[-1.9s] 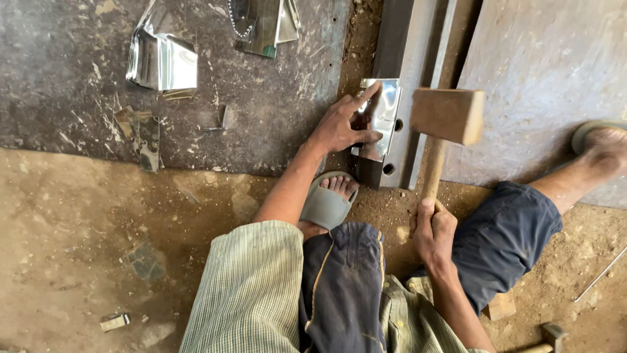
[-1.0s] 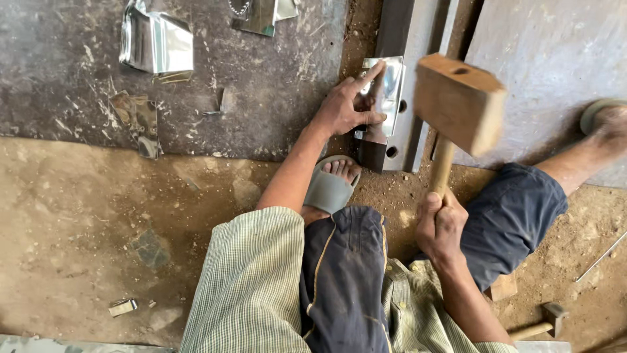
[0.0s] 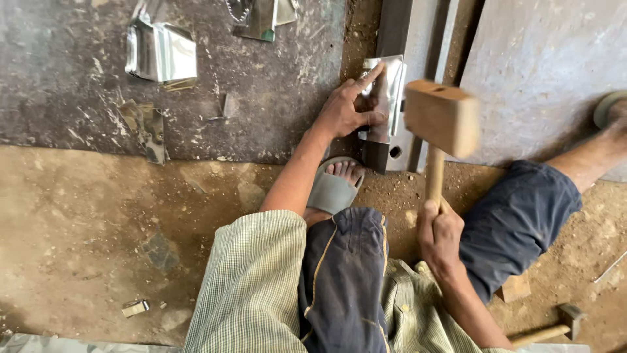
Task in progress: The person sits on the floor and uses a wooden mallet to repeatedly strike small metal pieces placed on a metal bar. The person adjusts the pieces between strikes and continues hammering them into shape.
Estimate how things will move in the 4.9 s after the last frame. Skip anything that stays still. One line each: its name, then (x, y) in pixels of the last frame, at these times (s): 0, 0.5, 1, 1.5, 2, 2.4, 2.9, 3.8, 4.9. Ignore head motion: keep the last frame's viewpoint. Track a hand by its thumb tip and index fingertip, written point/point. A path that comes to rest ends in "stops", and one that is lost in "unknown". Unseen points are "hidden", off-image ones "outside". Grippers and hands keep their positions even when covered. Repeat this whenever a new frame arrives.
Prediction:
wooden mallet: (439, 134) (437, 143) (550, 162) (440, 113) (549, 129) (439, 102) (485, 143) (450, 160) (450, 146)
shiny notched sheet-metal piece: (384, 98) (382, 97) (380, 100) (377, 100) (376, 102) (374, 100) (374, 102) (370, 100) outside
left hand: (389, 122)/(383, 62) (388, 118)/(382, 62) (387, 120)/(381, 66) (383, 120)/(380, 67) (381, 122)/(379, 68) (382, 120)/(379, 68) (383, 120)/(378, 69) (384, 119)/(382, 67) (231, 31)/outside
right hand: (427, 204)/(420, 217) (426, 208)/(418, 224) (448, 207)/(431, 211) (430, 187)/(419, 203) (434, 179)/(422, 198) (418, 173)/(411, 194) (424, 195)/(411, 209) (414, 214)/(411, 229) (414, 203)/(406, 217)

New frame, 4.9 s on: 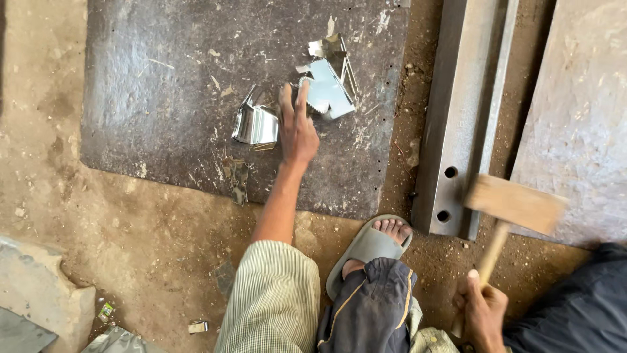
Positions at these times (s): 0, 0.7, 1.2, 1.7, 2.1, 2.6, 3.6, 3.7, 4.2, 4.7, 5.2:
wooden mallet: (509, 216) (571, 197) (571, 197) (571, 197) (571, 197) (571, 197) (583, 194) (584, 196) (604, 221) (540, 202) (537, 182)
shiny notched sheet-metal piece: (328, 88) (320, 92) (320, 92) (320, 92) (320, 92) (320, 92) (324, 96) (318, 101) (474, 177) stops
long steel rail: (464, 113) (475, 59) (464, 60) (471, 106) (518, 133) (531, 134) (529, 140) stops
left hand: (305, 113)/(308, 88) (434, 224)/(441, 190) (433, 217)/(440, 190) (458, 224)/(487, 202) (500, 256)/(538, 236) (480, 228)/(515, 200) (319, 100)/(280, 71) (308, 101)/(286, 86) (457, 159)/(455, 144) (471, 170)/(466, 172) (473, 170)/(469, 166)
right hand: (474, 274)/(464, 289) (482, 225)/(454, 216) (491, 220)/(461, 184) (495, 229)/(461, 209) (502, 217)/(484, 206) (487, 246)/(476, 246) (548, 265)/(529, 267) (553, 262)/(525, 268) (530, 295)/(512, 312) (522, 286)/(504, 306) (521, 272)/(509, 291)

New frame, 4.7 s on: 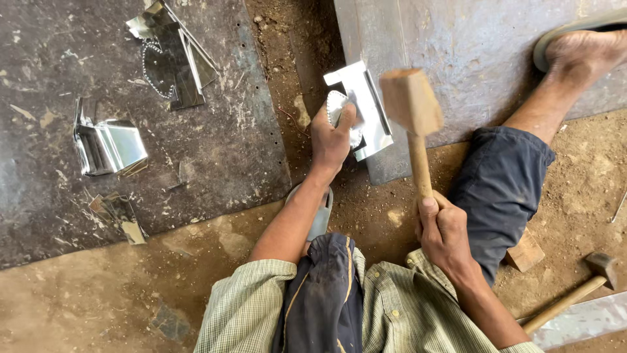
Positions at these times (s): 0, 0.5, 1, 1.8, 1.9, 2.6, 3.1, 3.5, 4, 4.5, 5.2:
wooden mallet: (412, 118) (405, 99) (425, 136) (430, 131) (403, 113) (421, 89) (423, 103) (407, 126) (404, 146) (399, 118) (444, 92)
left hand: (353, 107)/(351, 110) (354, 107)/(350, 104) (351, 108)/(349, 101) (352, 108)/(349, 110) (352, 106)/(346, 102) (349, 107)/(346, 104) (348, 109)/(348, 110) (349, 108)/(331, 96) (347, 110)/(348, 108) stops
right hand: (426, 196)/(419, 219) (422, 184)/(419, 204) (432, 206)/(426, 225) (425, 193)/(421, 211) (418, 191)/(419, 208) (419, 170)/(414, 191) (420, 182)/(416, 203) (421, 202)/(418, 224) (424, 217)/(417, 231) (424, 196)/(422, 219) (419, 171)/(418, 187)

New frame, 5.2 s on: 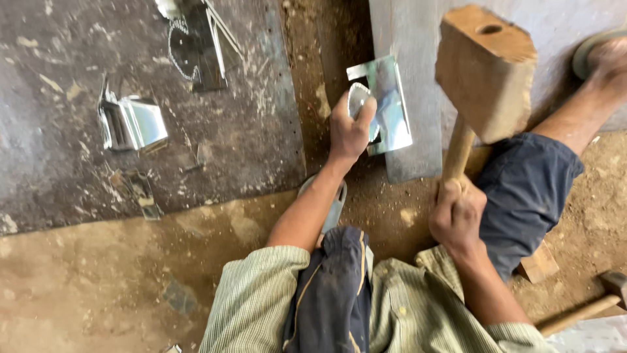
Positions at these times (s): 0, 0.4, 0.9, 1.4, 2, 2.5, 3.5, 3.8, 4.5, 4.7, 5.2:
wooden mallet: (478, 93) (431, 105) (437, 137) (434, 140) (457, 125) (455, 143) (452, 137) (451, 131) (425, 115) (445, 125) (434, 133)
shiny notched sheet-metal piece: (383, 104) (382, 103) (383, 102) (369, 105) (331, 109) (376, 125) (378, 121) (374, 130) (381, 121) stops
left hand: (371, 101)/(370, 102) (373, 102)/(370, 95) (368, 101)/(362, 91) (359, 125)/(392, 103) (330, 102)/(326, 99) (379, 114)/(373, 102) (377, 86)/(378, 75) (362, 78)/(365, 79) (363, 64)/(369, 75) (359, 65)/(366, 78) (362, 78)/(367, 77)
right hand: (440, 172)/(438, 188) (439, 186)/(436, 208) (452, 208)/(449, 227) (441, 209)/(438, 229) (419, 207)/(423, 222) (424, 219)/(428, 237) (425, 209)/(426, 228) (446, 205)/(436, 224) (434, 199)/(429, 219) (425, 190)/(424, 209) (434, 210)/(428, 222)

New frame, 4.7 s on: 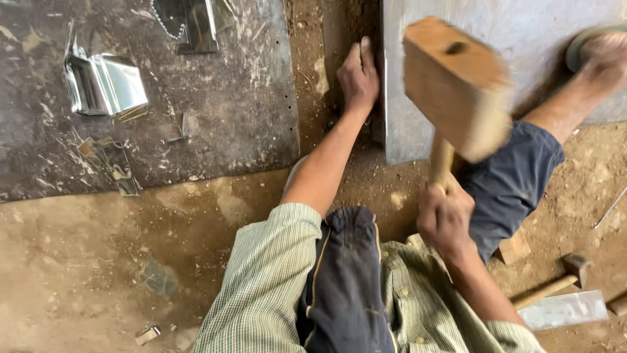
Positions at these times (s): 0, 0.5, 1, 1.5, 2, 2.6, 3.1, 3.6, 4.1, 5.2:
wooden mallet: (454, 106) (440, 114) (480, 139) (432, 154) (417, 144) (419, 161) (424, 146) (413, 132) (457, 138) (433, 139)
left hand: (364, 37)/(368, 53) (366, 52)/(370, 52) (361, 51)/(370, 62) (365, 49)/(369, 60) (363, 51)/(370, 63) (360, 53)/(365, 69) (362, 50)/(368, 63) stops
right hand: (428, 172)/(424, 191) (435, 192)/(426, 205) (453, 212)/(439, 235) (424, 211)/(418, 220) (427, 215)/(423, 223) (423, 225)/(419, 228) (431, 217)/(426, 225) (424, 204)/(426, 214) (435, 193)/(431, 201) (434, 196)/(431, 205)

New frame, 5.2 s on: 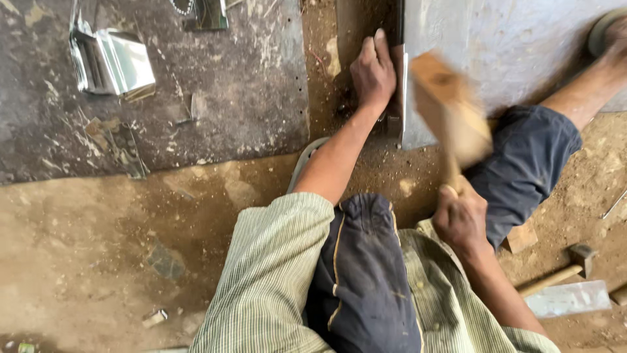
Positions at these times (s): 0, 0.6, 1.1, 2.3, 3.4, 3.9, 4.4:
wooden mallet: (451, 123) (436, 131) (466, 126) (496, 108) (515, 57) (561, 61) (525, 56)
shiny notched sheet-metal piece: (400, 90) (398, 91) (385, 88) (428, 89) (434, 80) stops
left hand: (380, 30)/(383, 44) (380, 30)/(383, 47) (385, 26)/(377, 34) (424, 129)/(425, 49) (427, 114)/(443, 26) (427, 112)/(444, 20) (422, 114)/(443, 23)
right hand: (450, 181)/(446, 191) (447, 203)/(446, 207) (468, 195)/(461, 211) (471, 181)/(451, 203) (487, 146)/(471, 165) (499, 146)/(478, 168) (484, 154)/(472, 173)

